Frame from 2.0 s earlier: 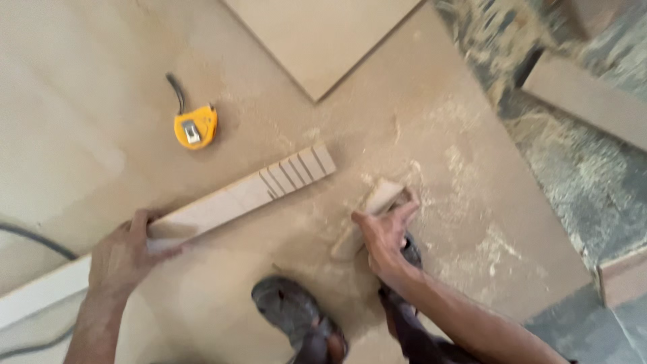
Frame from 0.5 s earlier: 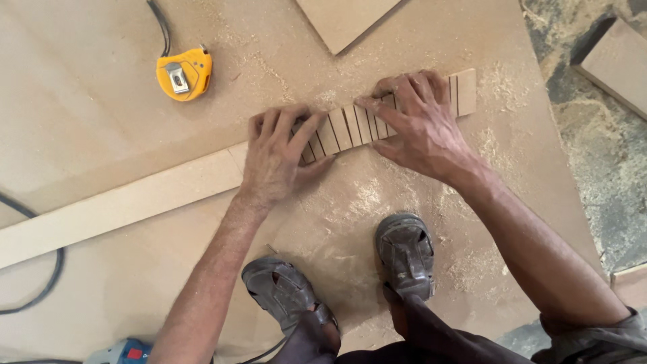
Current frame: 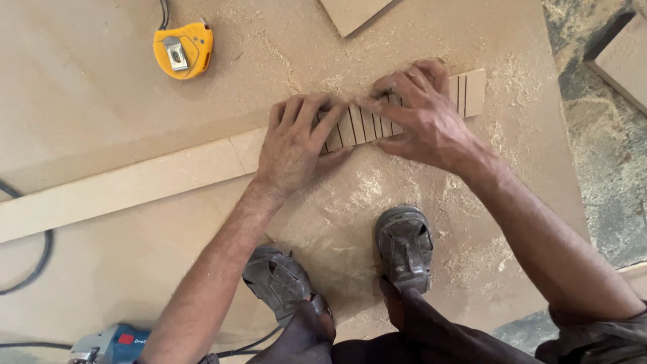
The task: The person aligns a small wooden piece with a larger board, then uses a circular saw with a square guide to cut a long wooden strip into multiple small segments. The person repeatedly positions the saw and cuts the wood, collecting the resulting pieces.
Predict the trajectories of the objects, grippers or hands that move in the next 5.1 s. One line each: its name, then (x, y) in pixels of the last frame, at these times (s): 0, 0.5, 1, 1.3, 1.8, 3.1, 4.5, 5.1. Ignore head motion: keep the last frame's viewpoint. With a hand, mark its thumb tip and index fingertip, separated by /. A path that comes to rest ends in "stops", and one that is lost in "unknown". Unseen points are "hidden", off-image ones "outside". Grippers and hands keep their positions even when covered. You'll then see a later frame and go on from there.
long wooden strip with slots: (177, 172) (176, 174) (180, 173) (180, 174) (177, 176) (163, 177) (104, 200) (116, 193)
left hand: (346, 153)/(343, 103) (361, 149)/(342, 102) (361, 153)/(342, 105) (361, 153)/(343, 105) (362, 156)/(346, 108) (364, 132)/(352, 105) (355, 135)/(310, 91) (236, 198)/(172, 137)
right hand: (373, 148)/(357, 101) (373, 148)/(369, 94) (374, 147)/(372, 99) (374, 148)/(370, 103) (374, 148)/(367, 111) (373, 147)/(371, 103) (373, 144)/(348, 121) (353, 159)/(343, 131)

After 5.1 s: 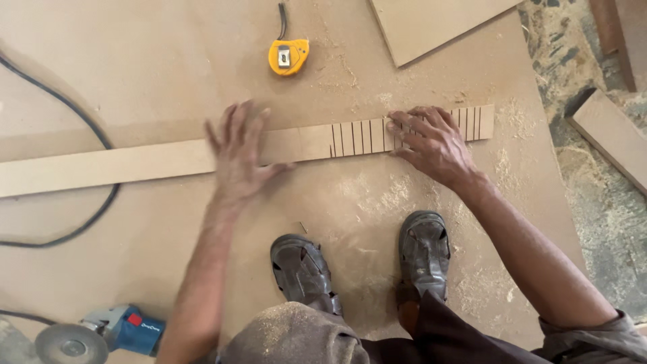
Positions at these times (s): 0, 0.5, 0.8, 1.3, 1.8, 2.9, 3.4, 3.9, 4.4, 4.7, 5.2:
long wooden strip with slots: (192, 158) (186, 160) (185, 153) (192, 20) outside outside outside outside outside outside outside
small slotted wooden piece: (441, 127) (439, 127) (457, 136) (500, 202) (474, 200) (474, 200) (474, 200) (474, 200) hidden hidden hidden
left hand: (297, 170)/(268, 107) (263, 173)/(255, 132) (263, 169)/(255, 123) (328, 13)/outside outside outside outside outside outside outside outside
right hand: (393, 155)/(390, 130) (406, 158)/(413, 101) (445, 158)/(458, 112) (483, 212)/(521, 182) (509, 184)/(550, 169) outside outside outside outside outside outside

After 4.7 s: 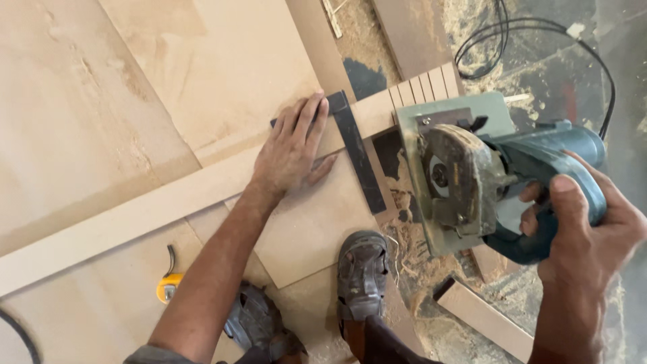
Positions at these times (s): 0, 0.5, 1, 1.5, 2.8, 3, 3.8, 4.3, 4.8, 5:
long wooden strip with slots: (227, 177) (231, 176) (210, 186) (213, 182) (217, 184) (221, 181) (223, 180) (219, 182) (354, 145) (354, 145)
black metal try square: (351, 134) (359, 134) (327, 152) (333, 146) (347, 141) (342, 143) (341, 144) (341, 144) (329, 140) (329, 140)
teal circular saw with green base plate: (493, 177) (502, 190) (489, 206) (461, 191) (444, 165) (448, 164) (428, 151) (438, 166) (517, 247) (464, 265)
left hand: (333, 158)/(320, 102) (339, 160)/(326, 99) (312, 169)/(296, 111) (316, 168)/(306, 111) (326, 166)/(325, 115) (326, 166)/(316, 108) (326, 164)/(316, 111) (324, 166)/(315, 112) (376, 189)/(395, 150) (431, 206)/(474, 181)
right hand: (556, 174)/(559, 152) (571, 195)/(570, 174) (554, 218)/(556, 192) (512, 210)/(519, 189) (478, 210)/(488, 178) (480, 212)/(490, 179) (454, 204)/(467, 170) (509, 206)/(504, 177) (482, 298)/(483, 301) (416, 298)/(425, 295)

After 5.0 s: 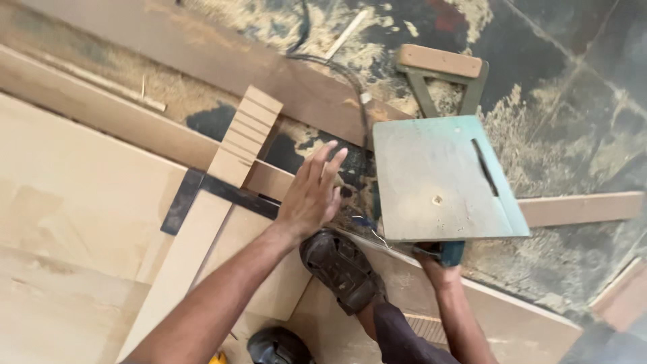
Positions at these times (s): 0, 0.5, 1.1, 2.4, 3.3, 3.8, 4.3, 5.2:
teal circular saw with green base plate: (445, 185) (428, 198) (431, 198) (448, 211) (442, 215) (441, 214) (437, 214) (430, 217)
left hand: (336, 188)/(341, 151) (377, 181)/(406, 163) (368, 149)/(387, 134) (405, 197)/(415, 139) (424, 205)/(422, 154) (414, 210)/(414, 163) (406, 212)/(390, 200) (383, 221)/(385, 209)
right hand: (418, 245)/(422, 237) (425, 250)/(404, 240) (411, 237)/(422, 238) (463, 209)/(459, 211) (464, 214)/(457, 214) (466, 208)/(458, 207) stops

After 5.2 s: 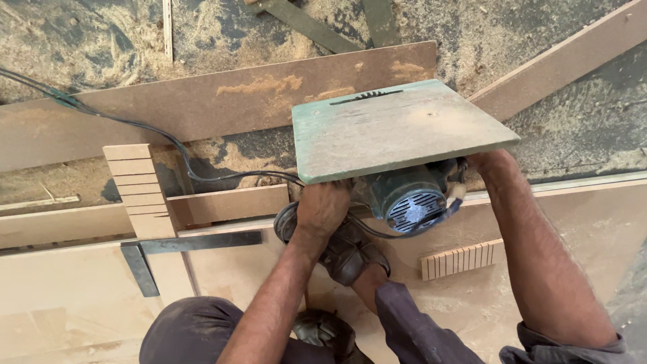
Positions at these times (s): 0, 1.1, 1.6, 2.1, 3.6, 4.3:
teal circular saw with green base plate: (399, 152) (399, 147) (401, 148) (403, 145) (404, 141) (393, 128)
left hand: (342, 187)/(340, 172) (356, 165)/(318, 116) (347, 167)/(327, 121) (351, 172)/(334, 170) (353, 178)/(336, 166) (346, 164)/(325, 150)
right hand: (444, 121)/(440, 118) (432, 119)/(430, 112) (434, 119)/(434, 112) (437, 120)/(432, 112) (429, 124)/(428, 119) (425, 81)/(423, 76)

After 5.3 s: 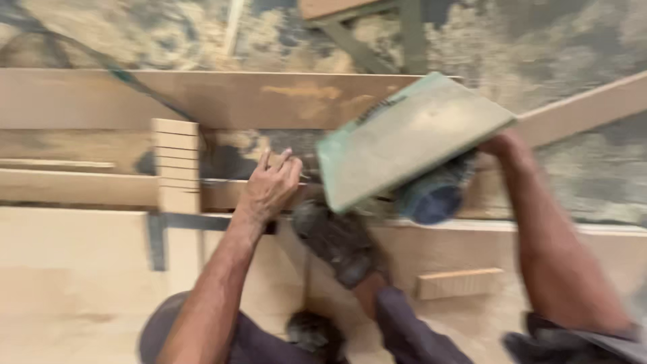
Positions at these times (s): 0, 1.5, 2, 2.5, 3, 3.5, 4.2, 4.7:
teal circular saw with green base plate: (418, 150) (404, 146) (406, 146) (401, 144) (408, 137) (399, 142) (413, 147) (413, 147)
left hand: (288, 156)/(287, 127) (299, 150)/(299, 118) (304, 175)/(295, 154) (343, 191)/(326, 168) (236, 171)/(233, 158) (135, 129)/(123, 114) (33, 167)/(5, 163) unknown
right hand: (445, 109)/(445, 98) (438, 114)/(435, 111) (438, 111)/(436, 109) (437, 128)/(441, 111) (450, 113)/(455, 115) (499, 178)/(497, 168) (498, 194)/(504, 191) (510, 187)/(516, 183)

